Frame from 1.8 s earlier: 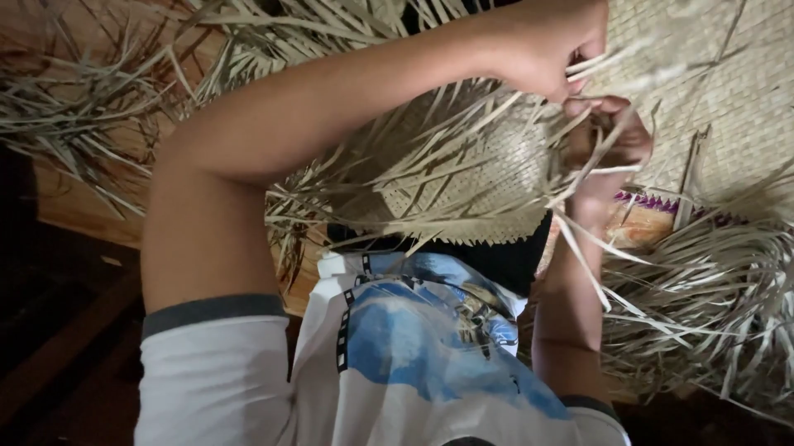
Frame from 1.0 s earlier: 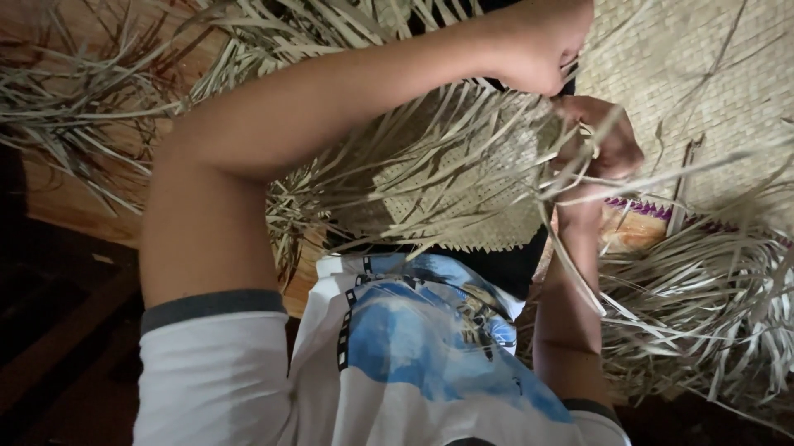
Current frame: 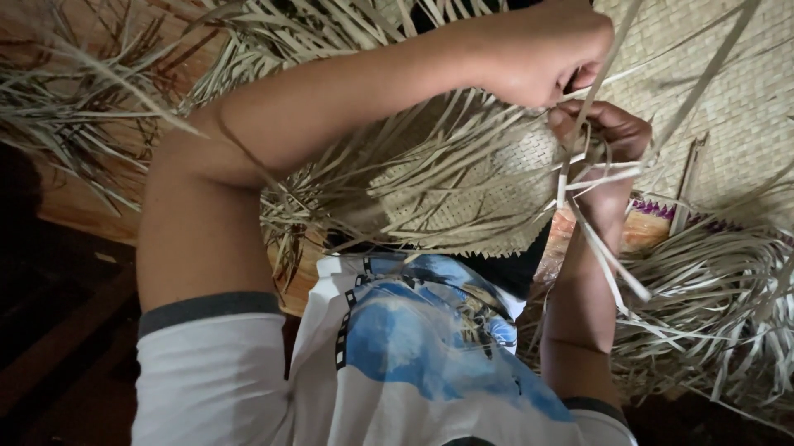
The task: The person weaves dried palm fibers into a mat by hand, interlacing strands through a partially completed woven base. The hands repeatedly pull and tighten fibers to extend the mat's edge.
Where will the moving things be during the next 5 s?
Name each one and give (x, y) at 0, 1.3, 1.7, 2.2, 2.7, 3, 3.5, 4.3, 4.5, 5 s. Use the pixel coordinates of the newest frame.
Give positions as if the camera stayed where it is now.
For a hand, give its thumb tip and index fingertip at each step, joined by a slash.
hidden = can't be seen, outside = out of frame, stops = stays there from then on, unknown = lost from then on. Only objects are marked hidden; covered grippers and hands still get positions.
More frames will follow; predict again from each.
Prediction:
partly woven palm mat with loose strands: (449, 180) (449, 186) (453, 192) (456, 185) (457, 188) (454, 186) (463, 207) (482, 236) (501, 188) (480, 169)
left hand: (551, 97)/(551, 100) (530, 106)/(532, 102) (537, 111)/(544, 112) (561, 103)/(566, 114) (556, 111)/(549, 119) (545, 102)/(573, 98) (556, 153)/(585, 124) (557, 207)/(534, 217) (486, 244)/(444, 216) (320, 230)/(320, 222)
right hand: (552, 114)/(558, 101) (539, 129)/(551, 120) (546, 125)/(559, 122) (566, 108)/(568, 116) (589, 130)/(575, 131) (561, 112)/(558, 106) (574, 92)/(599, 78) (605, 57)/(621, 66) (696, 36)/(679, 23) (702, 7)/(710, 16)

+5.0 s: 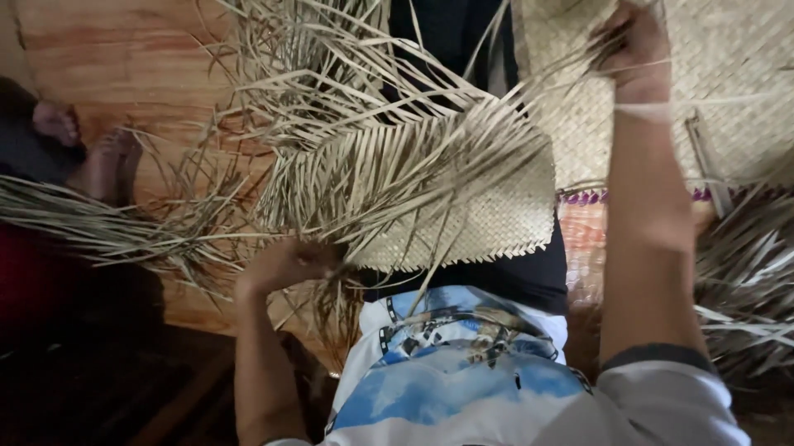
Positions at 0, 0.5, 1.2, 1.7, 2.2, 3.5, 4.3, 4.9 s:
partly woven palm mat with loose strands: (440, 192) (455, 170) (468, 187) (386, 259) (403, 243) (488, 169) (486, 169) (498, 159)
left hand: (330, 272)/(332, 268) (400, 281)/(425, 248) (530, 147)/(525, 153) (431, 209)/(425, 203) (464, 205)/(450, 197) (533, 116)/(531, 114) (530, 120)/(522, 128) (544, 113)/(535, 124)
right hand: (613, 23)/(623, 26) (575, 117)/(550, 127) (532, 137)/(530, 142) (435, 223)/(435, 231) (463, 222)/(472, 223) (539, 133)/(535, 130) (536, 136)/(537, 130) (550, 130)/(548, 124)

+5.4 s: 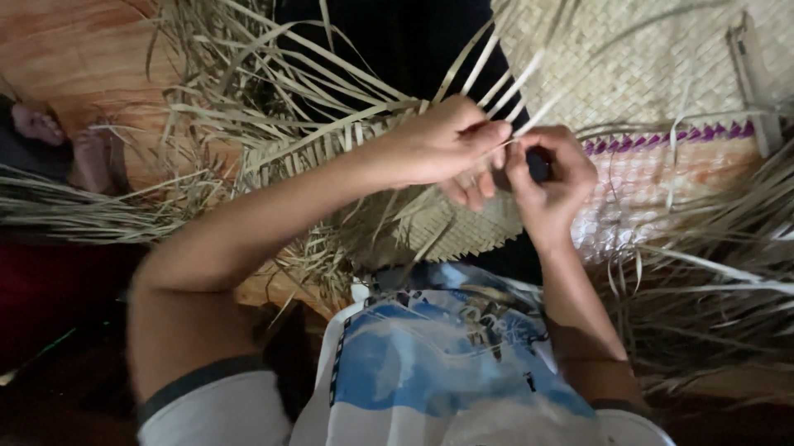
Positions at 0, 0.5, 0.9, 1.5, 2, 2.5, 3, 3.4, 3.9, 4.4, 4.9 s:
partly woven palm mat with loose strands: (428, 204) (406, 185) (427, 217) (421, 208) (428, 198) (427, 198) (427, 196) (421, 181) (422, 175) (414, 175) (409, 178)
left hand: (508, 137)/(500, 174) (490, 154)/(493, 168) (495, 136)/(488, 145) (493, 131)/(483, 159) (512, 115)/(495, 121) (509, 109)/(497, 120) (515, 113)/(499, 124) (441, 100)/(422, 73) (503, 111)/(474, 93) (501, 103)/(484, 86) (493, 108)/(498, 52)
right hand: (515, 139)/(518, 143) (508, 157)/(509, 162) (506, 135)/(509, 135) (509, 138)/(514, 135) (515, 129)/(512, 122) (513, 120)/(517, 143) (518, 121)/(522, 147) (516, 119)/(518, 121) (520, 111)/(530, 104) (511, 118)/(513, 115) (495, 123)/(499, 113)

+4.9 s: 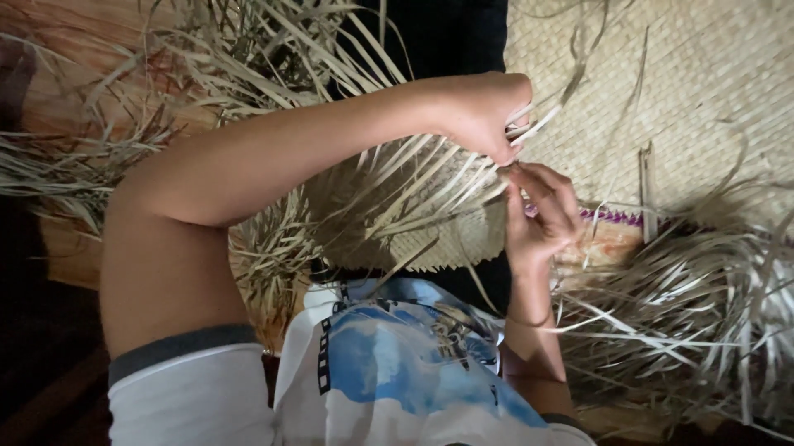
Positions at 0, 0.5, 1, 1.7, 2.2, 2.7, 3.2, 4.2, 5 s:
left hand: (505, 165)/(513, 124) (512, 178)/(502, 145) (500, 157)/(483, 136) (508, 152)/(488, 138) (504, 152)/(496, 145) (501, 155)/(498, 147) (494, 154)/(501, 143) (509, 155)/(481, 157) (490, 144)/(477, 139)
right hand: (507, 178)/(512, 171) (501, 165)/(515, 163) (493, 173)/(502, 172) (503, 160)/(518, 154) (502, 158)/(510, 155) (497, 152)/(507, 154) (497, 154)/(504, 167) (526, 164)/(541, 158) (473, 163)/(498, 150)

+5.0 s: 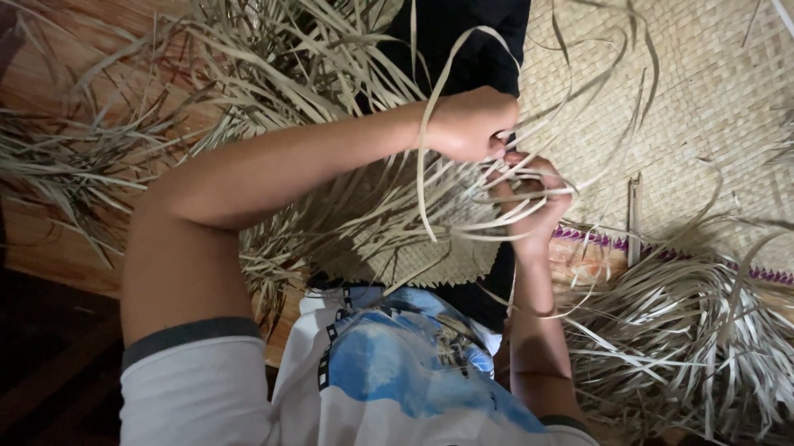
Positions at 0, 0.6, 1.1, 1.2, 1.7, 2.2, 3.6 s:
partly woven palm mat with loose strands: (412, 214) (416, 210) (410, 209) (411, 208) (414, 211) (407, 213) (441, 214)
left hand: (498, 155)/(486, 149) (508, 147)/(472, 133) (487, 135)/(487, 148) (500, 145)/(501, 144) (494, 147)/(504, 153) (483, 132)/(500, 130) (517, 151)/(508, 103)
right hand: (483, 172)/(509, 161) (526, 155)/(521, 158) (488, 164)/(503, 149) (485, 164)/(504, 150) (512, 166)/(513, 148) (493, 170)/(491, 159) (517, 160)/(529, 155)

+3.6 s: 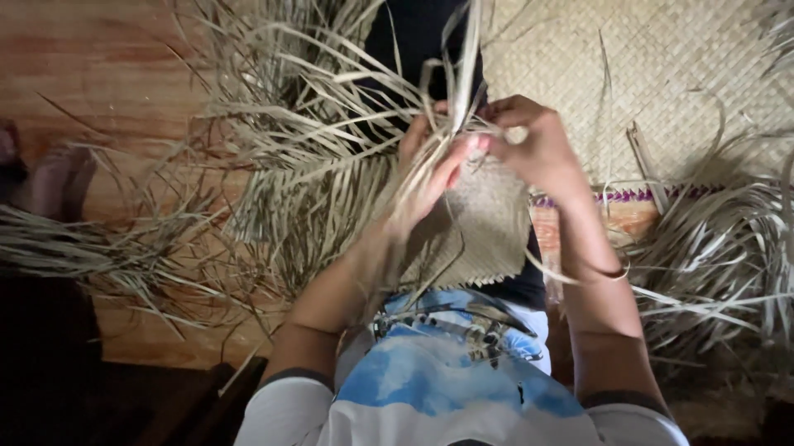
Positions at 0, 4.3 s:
partly woven palm mat with loose strands: (428, 217) (474, 270)
left hand: (474, 143)/(455, 107) (549, 223)/(543, 206)
right hand: (477, 150)/(487, 143) (558, 230)/(558, 232)

